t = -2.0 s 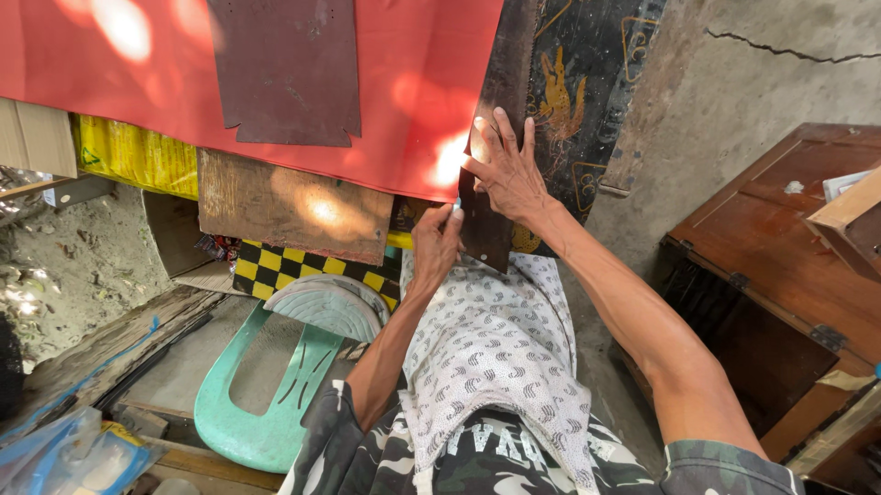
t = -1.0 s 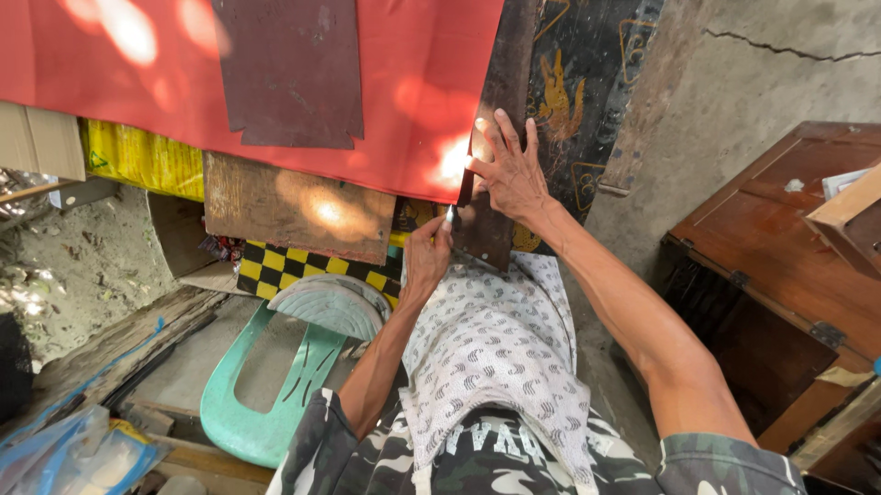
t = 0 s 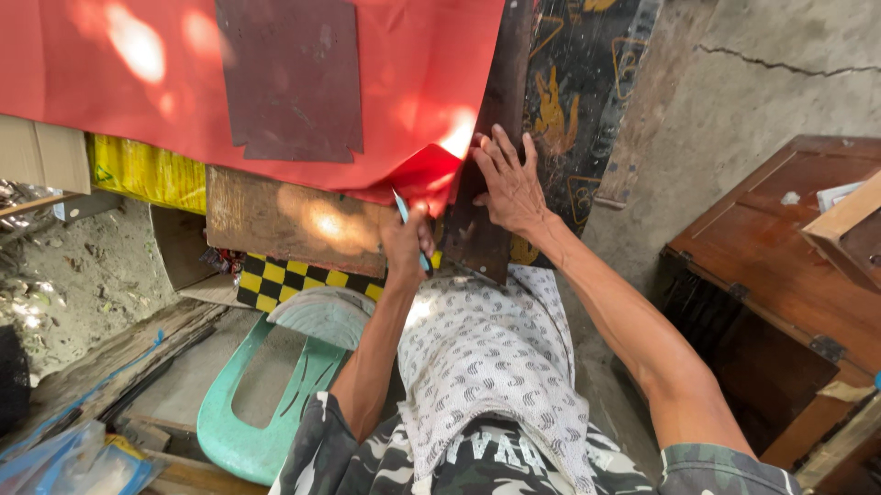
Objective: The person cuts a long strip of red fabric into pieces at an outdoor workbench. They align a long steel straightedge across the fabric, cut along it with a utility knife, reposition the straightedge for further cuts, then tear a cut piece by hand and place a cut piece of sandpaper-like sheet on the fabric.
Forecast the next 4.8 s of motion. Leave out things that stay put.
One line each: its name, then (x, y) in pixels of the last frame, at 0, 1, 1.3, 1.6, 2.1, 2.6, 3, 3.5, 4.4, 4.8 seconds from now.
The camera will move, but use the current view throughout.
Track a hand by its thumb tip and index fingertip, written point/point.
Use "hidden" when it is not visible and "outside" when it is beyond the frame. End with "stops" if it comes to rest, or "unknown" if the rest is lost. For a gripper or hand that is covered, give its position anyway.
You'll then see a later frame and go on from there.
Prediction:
blue utility knife: (403, 210) outside outside outside outside (498, 125) (484, 125) (481, 114) stops
steel saw blade straightedge: (496, 131) (507, 101) (511, 100) (518, 98) (514, 103) (516, 103) (517, 98) (510, 96) stops
large red fabric sheet: (218, 76) outside outside outside outside (229, 18) stops
left hand: (422, 208)/(420, 220) outside outside outside outside (500, 136)/(495, 126) (487, 135)/(483, 124) (484, 123)/(485, 113) stops
right hand: (478, 202)/(477, 151) (514, 56)/outside (517, 54)/outside (520, 53)/outside (520, 57)/(509, 46) (510, 88)/(491, 73) (531, 73)/(508, 52) (515, 136)/(526, 87) (500, 144)/(507, 85) (494, 139)/(512, 68)

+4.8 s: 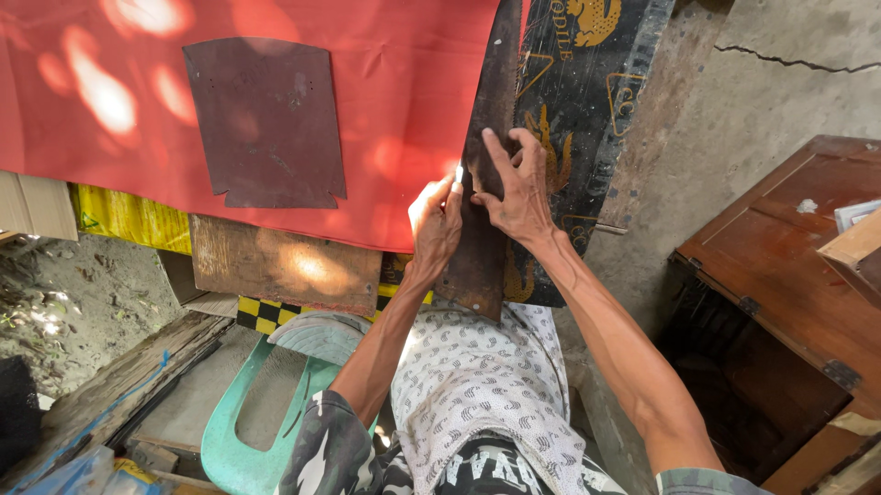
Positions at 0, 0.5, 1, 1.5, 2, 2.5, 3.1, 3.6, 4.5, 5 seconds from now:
blue utility knife: (458, 175) (458, 175) (454, 179) (449, 206) (415, 198) outside outside (247, 268) (310, 239) (298, 220)
steel saw blade straightedge: (487, 155) (486, 155) (484, 155) (482, 165) (481, 164) (486, 166) (480, 163) (469, 183) (537, 191) (540, 189)
large red fabric sheet: (189, 96) (189, 96) (189, 96) (189, 96) (189, 96) (186, 72) (168, 87) (148, 63) stops
left hand: (457, 185)/(458, 171) (457, 187)/(459, 179) (455, 184)/(460, 186) (443, 222)/(447, 221) (441, 194)/(432, 185) outside outside (266, 260)/(258, 252) (323, 246)/(323, 236) (319, 222)/(319, 213)
right hand: (473, 201)/(487, 134) (476, 203)/(466, 130) (479, 202)/(460, 130) (474, 205)/(460, 130) (476, 208)/(460, 131) (473, 204)/(484, 103) (452, 207)/(436, 168) (438, 287)/(493, 263) (517, 270)/(546, 259) outside

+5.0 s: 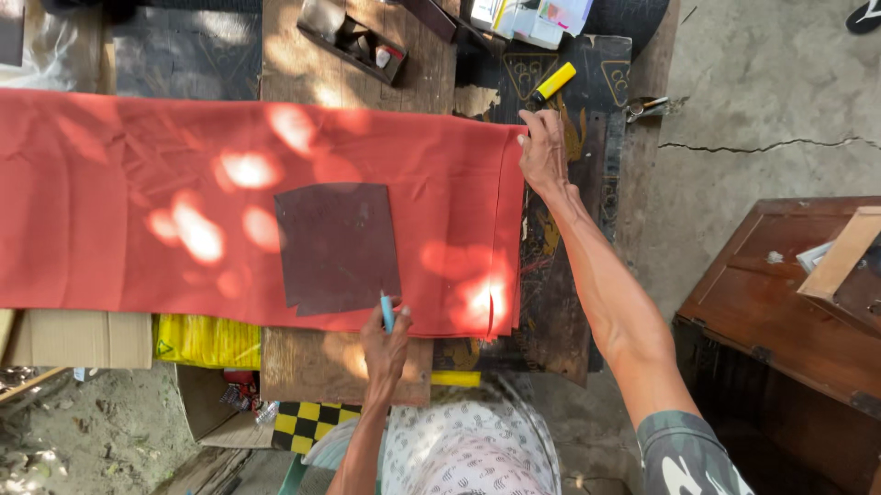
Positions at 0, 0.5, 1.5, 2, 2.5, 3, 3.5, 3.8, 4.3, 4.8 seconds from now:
blue utility knife: (387, 312) (369, 288) (290, 276) (278, 268) (283, 281) (366, 274) stops
maroon template sheet: (337, 249) (337, 249) (336, 244) (336, 244) (368, 246) (439, 260) (437, 267) stops
narrow red fabric strip: (509, 231) (509, 219) (598, 120) (549, 210) (552, 213) stops
left hand: (406, 311)/(401, 304) (387, 283)/(384, 279) (321, 264)/(293, 262) (320, 271)/(273, 266) (321, 288)/(303, 283) (391, 284)/(378, 277) stops
right hand: (519, 140)/(519, 115) (531, 108)/(535, 102) (581, 250)/(575, 244) (490, 337)/(485, 317) (537, 328)/(537, 311) (486, 297)/(486, 288) (499, 301)/(498, 284) (497, 299)/(496, 289) stops

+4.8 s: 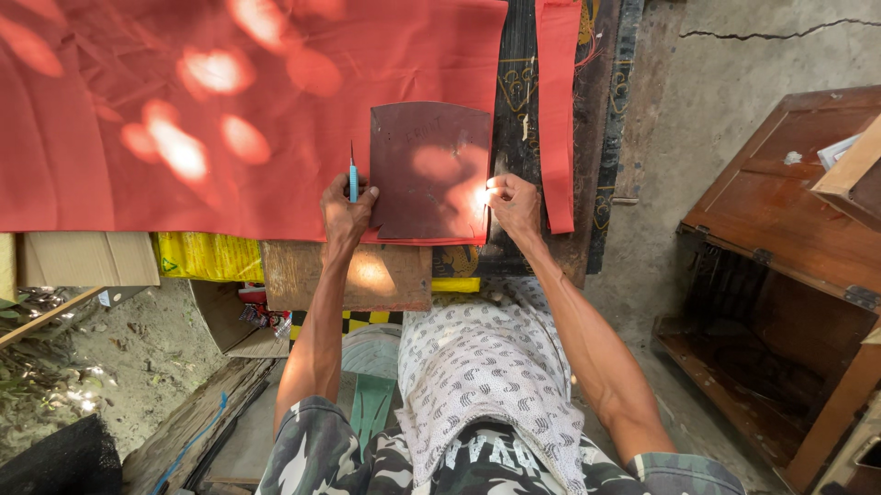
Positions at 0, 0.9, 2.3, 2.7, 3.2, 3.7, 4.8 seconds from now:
blue utility knife: (352, 182) (347, 182) (343, 179) (344, 179) (345, 180) (313, 219) (546, 189)
steel saw blade straightedge: (588, 144) (588, 144) (588, 144) (588, 144) (588, 144) (588, 144) (597, 165)
left hand: (374, 188)/(364, 183) (368, 187)/(357, 182) (366, 189)/(350, 179) (365, 189)/(351, 180) (366, 188)/(353, 182) (328, 214)/(332, 224) (563, 195)/(565, 167)
right hand: (492, 195)/(491, 187) (490, 195)/(490, 184) (488, 193)/(489, 182) (489, 194)/(488, 181) (488, 195)/(488, 182) (559, 212)/(573, 200) (552, 266)/(603, 254)

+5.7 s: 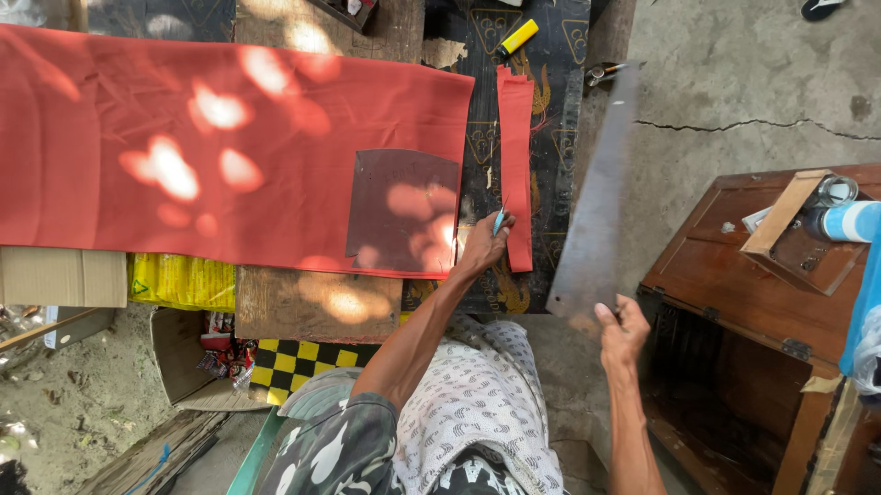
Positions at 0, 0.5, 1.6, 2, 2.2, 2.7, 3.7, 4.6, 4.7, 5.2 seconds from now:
blue utility knife: (498, 223) (492, 232) (208, 285) (202, 287) (200, 286) (213, 281) (226, 290) (260, 372) (267, 342) (286, 281)
steel saw blade straightedge: (595, 213) (633, 201) (213, 162) (211, 164) (200, 161) (217, 170) (245, 180) (319, 281) (318, 260) (325, 208)
maroon template sheet: (403, 212) (403, 212) (401, 210) (416, 221) (413, 148) (390, 123) (405, 124) (400, 106) (398, 107) (401, 116)
left hand: (508, 224)/(510, 206) (509, 238)/(512, 230) (241, 275)/(238, 262) (235, 278)/(229, 264) (233, 276)/(229, 262) (245, 269)/(238, 258) (255, 281)/(253, 270) (285, 369)/(284, 358) (291, 342)/(293, 331) (307, 279)/(313, 278)
right hand: (598, 307)/(608, 295) (598, 308)/(608, 296) (414, 167)/(417, 139) (418, 182)/(413, 158) (440, 136)/(431, 92) (417, 148)/(426, 118) (444, 150)/(450, 136) (433, 156)/(436, 143) stops

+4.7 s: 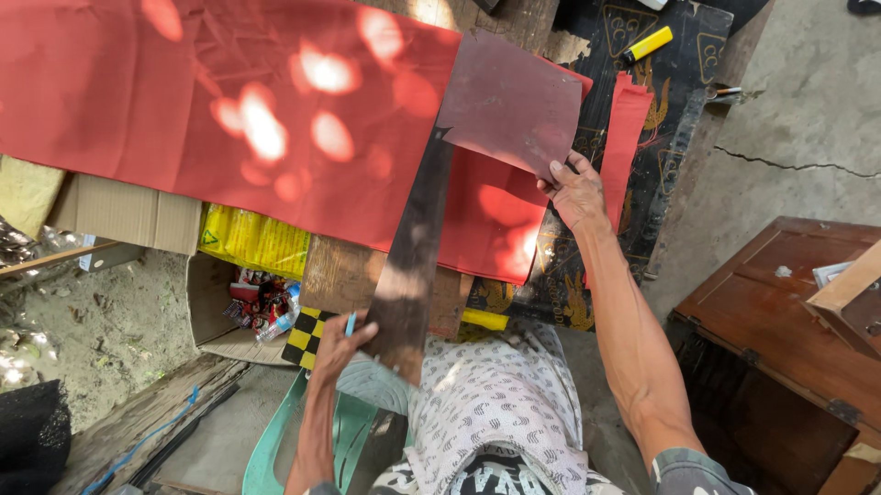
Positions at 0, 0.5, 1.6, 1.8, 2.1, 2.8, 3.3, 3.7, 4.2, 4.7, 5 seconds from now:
blue utility knife: (350, 325) (380, 267) (383, 258) (383, 259) (384, 259) (390, 258) (392, 257) stops
steel saw blade straightedge: (414, 250) (435, 199) (441, 193) (441, 194) (441, 192) (446, 191) stops
left hand: (374, 328)/(374, 317) (403, 269)/(405, 267) (402, 252)/(399, 262) (403, 252)/(400, 261) (403, 252)/(400, 259) (408, 252)/(406, 264) stops

